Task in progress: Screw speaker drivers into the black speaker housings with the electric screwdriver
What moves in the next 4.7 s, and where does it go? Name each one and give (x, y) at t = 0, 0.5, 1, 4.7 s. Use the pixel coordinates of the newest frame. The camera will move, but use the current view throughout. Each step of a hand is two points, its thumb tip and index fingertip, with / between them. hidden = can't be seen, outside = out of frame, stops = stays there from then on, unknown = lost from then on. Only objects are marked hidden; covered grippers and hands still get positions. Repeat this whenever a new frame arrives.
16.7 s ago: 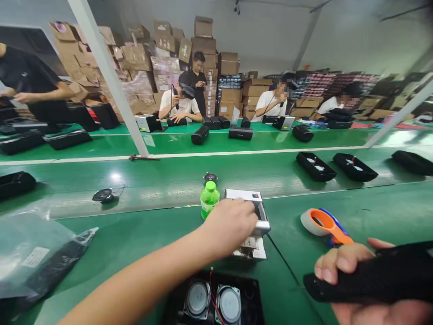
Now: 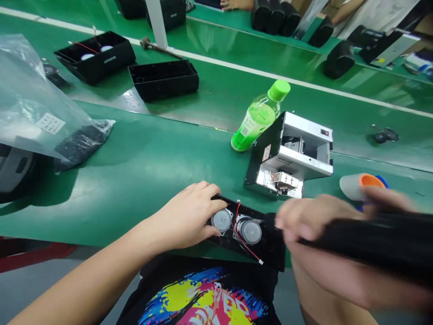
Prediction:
black electric screwdriver: hidden hidden (385, 291) (363, 297)
left hand: (216, 232)/(226, 209) (223, 228)/(227, 201) (222, 228)/(232, 209) (226, 248)/(241, 199)

